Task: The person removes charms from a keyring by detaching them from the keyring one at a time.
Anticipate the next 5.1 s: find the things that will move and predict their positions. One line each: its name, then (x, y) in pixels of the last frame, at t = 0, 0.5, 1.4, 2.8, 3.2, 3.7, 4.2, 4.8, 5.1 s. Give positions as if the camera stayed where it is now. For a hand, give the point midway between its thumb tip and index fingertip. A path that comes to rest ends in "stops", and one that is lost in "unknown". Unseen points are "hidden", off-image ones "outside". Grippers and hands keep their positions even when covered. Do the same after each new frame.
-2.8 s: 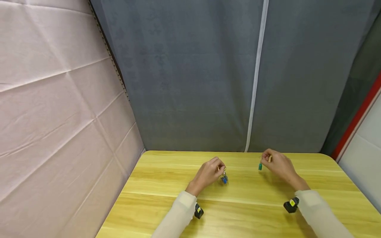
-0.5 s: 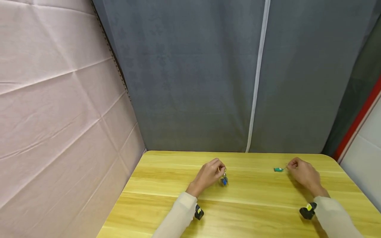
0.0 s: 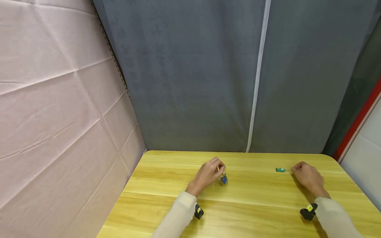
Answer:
left hand: (225, 169) (224, 170) (224, 169) (228, 169) (228, 169) (227, 169) (229, 170) stops
right hand: (297, 171) (299, 172) (265, 164) (228, 173) (231, 172) stops

